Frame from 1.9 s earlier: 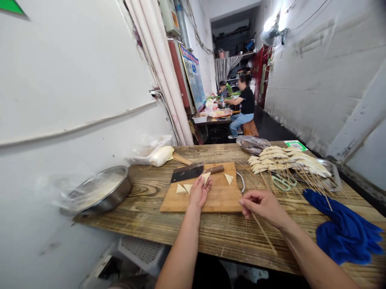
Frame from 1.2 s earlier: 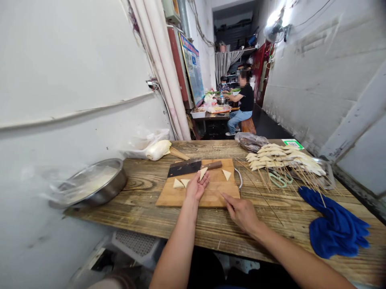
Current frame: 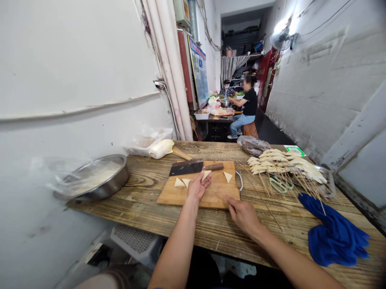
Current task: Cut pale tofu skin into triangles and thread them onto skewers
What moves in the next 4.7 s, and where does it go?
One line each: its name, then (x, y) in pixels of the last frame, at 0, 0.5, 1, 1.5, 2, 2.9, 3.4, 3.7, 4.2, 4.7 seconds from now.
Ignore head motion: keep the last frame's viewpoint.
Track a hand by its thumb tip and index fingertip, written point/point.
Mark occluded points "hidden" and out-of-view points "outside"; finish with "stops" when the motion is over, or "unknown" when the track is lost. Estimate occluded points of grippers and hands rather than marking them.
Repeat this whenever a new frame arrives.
bamboo skewer: (226, 201) (225, 199) (225, 199) (225, 198) (225, 198) (235, 197) (243, 191) (243, 191) (239, 194) (226, 198)
pale tofu skin triangle: (206, 174) (208, 175) (208, 176) (209, 176) (210, 177) (232, 186) (243, 178) (241, 178) (236, 180) (222, 193)
pale tofu skin triangle: (228, 177) (228, 177) (228, 177) (228, 177) (228, 177) (228, 177) (230, 179) (227, 183) (225, 185) (203, 172)
left hand: (203, 172)/(204, 172) (205, 174)/(206, 174) (206, 175)/(206, 175) (207, 175)/(207, 175) (208, 176)/(209, 175) (230, 183)/(232, 184) (231, 180)/(230, 178) (231, 185)/(225, 182) (224, 185)/(225, 184) (200, 171)/(203, 170)
right hand: (230, 205)/(224, 197) (230, 204)/(225, 196) (228, 202)/(226, 201) (227, 202)/(226, 201) (227, 202)/(226, 201) (234, 193)/(230, 193) (245, 184)/(241, 185) (244, 185)/(240, 186) (239, 188)/(235, 188) (227, 200)/(223, 200)

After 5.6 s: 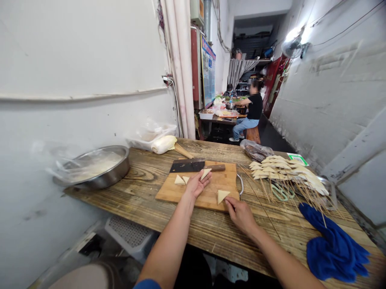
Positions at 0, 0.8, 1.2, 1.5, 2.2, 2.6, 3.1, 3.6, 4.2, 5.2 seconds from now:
pale tofu skin triangle: (222, 195) (222, 194) (222, 194) (223, 193) (226, 188) (227, 188) (226, 189) (228, 190) (223, 194) (224, 194)
pale tofu skin triangle: (206, 173) (210, 176) (212, 176) (216, 179) (222, 180) (223, 181) (223, 181) (223, 183) (219, 187) (219, 187)
pale tofu skin triangle: (179, 180) (179, 180) (179, 180) (179, 180) (179, 180) (184, 177) (189, 174) (212, 171) stops
left hand: (203, 171)/(205, 171) (208, 174)/(209, 175) (210, 175)/(212, 176) (214, 178)/(216, 178) (211, 179)/(212, 177) (184, 186)/(195, 179) (190, 179)/(191, 177) (210, 173)/(211, 172) (206, 172)/(207, 170) (209, 173)/(207, 169)
right hand: (227, 202)/(222, 201) (228, 202)/(223, 202) (228, 201)/(223, 200) (228, 200)/(224, 199) (230, 195)/(227, 194) (231, 195)/(227, 195) (231, 196)/(227, 197) (232, 198)/(227, 198) (229, 201)/(224, 202) (229, 201)/(225, 202)

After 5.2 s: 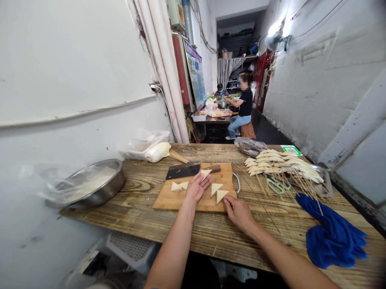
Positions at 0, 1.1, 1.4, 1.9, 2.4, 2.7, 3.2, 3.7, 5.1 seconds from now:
bamboo skewer: (224, 199) (221, 200) (221, 198) (220, 198) (234, 189) (264, 168) hidden hidden hidden
pale tofu skin triangle: (221, 194) (219, 195) (219, 194) (218, 193) (231, 182) (260, 162) hidden hidden hidden
pale tofu skin triangle: (215, 188) (214, 188) (213, 186) (213, 185) (227, 175) (255, 157) hidden hidden hidden
pale tofu skin triangle: (206, 173) (206, 176) (206, 176) (207, 177) (223, 166) (251, 149) hidden hidden hidden
pale tofu skin triangle: (184, 185) (184, 185) (184, 185) (184, 185) (184, 185) (184, 185) (184, 185) (184, 185) (211, 183)
left hand: (204, 175)/(202, 171) (203, 174)/(204, 174) (204, 175)/(205, 174) (206, 175)/(207, 175) (204, 177)/(207, 174) (207, 179)/(207, 175) (208, 179)/(209, 176) (206, 179)/(207, 177) (211, 180)/(213, 180)
right hand: (226, 201)/(222, 203) (224, 201)/(220, 201) (224, 200)/(220, 200) (223, 199)/(220, 199) (236, 189)/(232, 190) (265, 167)/(263, 171) unknown

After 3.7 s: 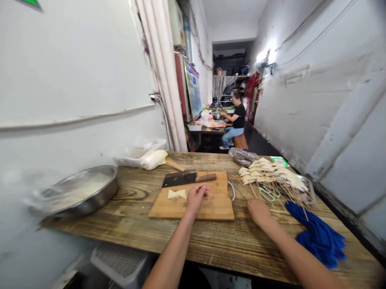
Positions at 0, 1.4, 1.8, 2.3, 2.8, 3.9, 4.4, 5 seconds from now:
bamboo skewer: hidden (236, 212) (234, 207) (229, 206) (224, 208) stops
pale tofu skin triangle: (182, 193) (207, 191) (208, 186) (202, 184) stops
left hand: (203, 186)/(204, 185) (207, 187)/(209, 188) (212, 186)/(210, 185) (202, 184)/(202, 183) stops
right hand: (253, 206)/(250, 207) (235, 206)/(234, 208) (233, 202)/(228, 200) (230, 209)/(225, 205) (226, 212)/(221, 208) stops

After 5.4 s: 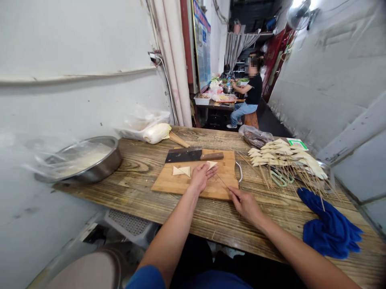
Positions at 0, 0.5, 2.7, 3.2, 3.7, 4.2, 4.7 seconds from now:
bamboo skewer: (229, 189) (226, 188) (228, 179) (226, 182) (224, 186) stops
pale tofu skin triangle: (212, 165) (212, 164) (224, 173) (223, 175) (219, 180) stops
pale tofu skin triangle: (186, 170) (186, 170) (191, 171) (191, 171) (202, 163) stops
left hand: (210, 163)/(210, 165) (210, 164)/(211, 163) (192, 174)/(190, 168) (193, 172)/(193, 168) (199, 163)/(203, 160) stops
right hand: (232, 193)/(225, 188) (226, 193)/(223, 188) (228, 181)/(225, 179) (228, 183)/(224, 181) (225, 189)/(220, 187) stops

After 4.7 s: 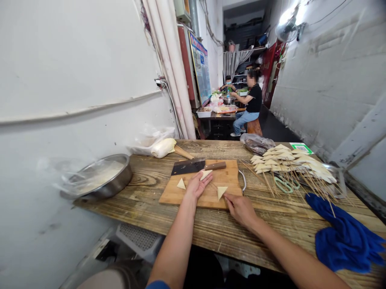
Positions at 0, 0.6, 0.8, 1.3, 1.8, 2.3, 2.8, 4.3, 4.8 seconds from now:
pale tofu skin triangle: (221, 191) (221, 191) (221, 191) (221, 191) (219, 191) (220, 191) (220, 189) (227, 184) (222, 189)
pale tofu skin triangle: (206, 174) (206, 174) (207, 175) (208, 174) (209, 174) (210, 174) (212, 174) (223, 176) (217, 183)
pale tofu skin triangle: (182, 185) (182, 185) (182, 185) (182, 185) (182, 185) (182, 185) (182, 185) (208, 175) (206, 173)
right hand: (227, 199)/(222, 197) (228, 199)/(224, 198) (228, 199)/(223, 198) (226, 198)/(222, 197) (225, 200)/(220, 197) (225, 198)/(222, 197) (225, 197)/(221, 196) (233, 192)/(227, 191) (228, 199)/(223, 197)

